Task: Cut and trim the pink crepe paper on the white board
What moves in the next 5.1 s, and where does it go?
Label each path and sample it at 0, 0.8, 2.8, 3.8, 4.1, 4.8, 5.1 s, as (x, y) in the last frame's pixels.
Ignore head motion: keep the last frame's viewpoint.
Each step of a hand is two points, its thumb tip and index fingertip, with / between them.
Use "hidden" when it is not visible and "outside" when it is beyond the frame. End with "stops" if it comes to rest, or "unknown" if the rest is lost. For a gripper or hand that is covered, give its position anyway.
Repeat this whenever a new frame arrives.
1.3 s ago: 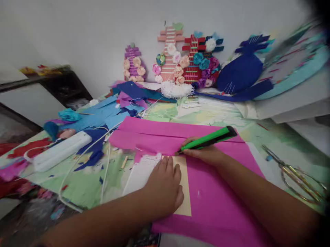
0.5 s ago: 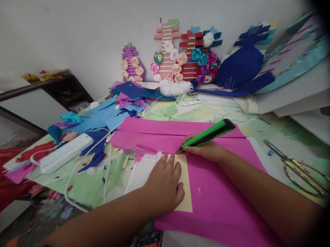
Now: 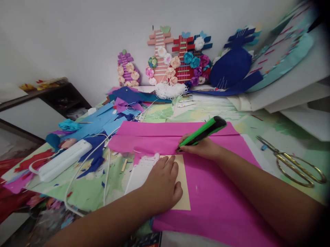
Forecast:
green and black utility knife: (202, 133) (202, 133) (205, 135) (208, 133) (208, 136) (209, 140) (211, 139)
left hand: (180, 183)/(178, 164) (183, 183)/(178, 167) (257, 173)/(236, 156) (185, 179)/(182, 171) (184, 179)/(182, 171) (185, 180)/(185, 160) (186, 180)/(185, 161)
right hand: (181, 148)/(179, 146) (181, 147)/(180, 145) (186, 152)/(186, 154) (186, 147)/(186, 143) (185, 150)/(184, 146) (188, 152)/(185, 149) (189, 150)/(188, 147)

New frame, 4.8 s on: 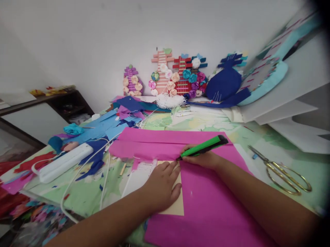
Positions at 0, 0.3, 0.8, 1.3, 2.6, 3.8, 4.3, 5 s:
green and black utility knife: (204, 147) (205, 145) (205, 147) (205, 148) (194, 138) (197, 137) (197, 136) (199, 141)
right hand: (184, 158)/(182, 154) (185, 156)/(184, 153) (184, 157)/(183, 154) (184, 158)/(183, 155) (176, 151)/(184, 155) (176, 152)/(184, 155) (178, 149)/(186, 153) (178, 153)/(184, 155)

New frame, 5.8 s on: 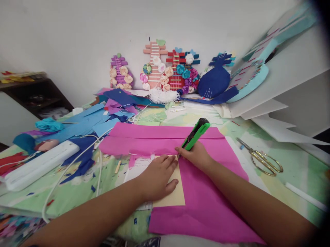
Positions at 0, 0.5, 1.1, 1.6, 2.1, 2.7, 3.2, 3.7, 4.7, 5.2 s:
green and black utility knife: (195, 135) (198, 131) (197, 134) (196, 133) (192, 133) (183, 134) (184, 133) (183, 135) (214, 140) (211, 149)
left hand: (178, 180)/(178, 161) (177, 180)/(179, 161) (180, 181)/(180, 162) (179, 181)/(179, 164) (180, 182)/(178, 164) (180, 182)/(179, 166) (202, 175)/(196, 171) (228, 168)/(220, 161) (171, 190)/(171, 157) (176, 196)/(181, 171)
right hand: (176, 147)/(183, 152) (180, 144)/(186, 151) (180, 143)/(184, 151) (180, 142)/(183, 148) (176, 144)/(182, 147) (174, 146)/(179, 146) (173, 148)/(177, 147) (177, 150)/(177, 149) (184, 154)/(189, 150) (182, 159)/(187, 156)

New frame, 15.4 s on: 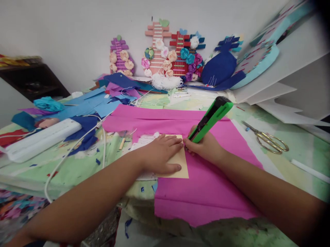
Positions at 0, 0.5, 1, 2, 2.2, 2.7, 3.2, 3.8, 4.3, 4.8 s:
right hand: (184, 140)/(190, 143) (184, 136)/(189, 142) (188, 134)/(191, 143) (184, 138)/(188, 144) (184, 138)/(188, 144) (186, 135)/(190, 142) (183, 141)/(188, 146) (187, 136)/(190, 145) (185, 141)/(190, 146) (184, 139)/(188, 144)

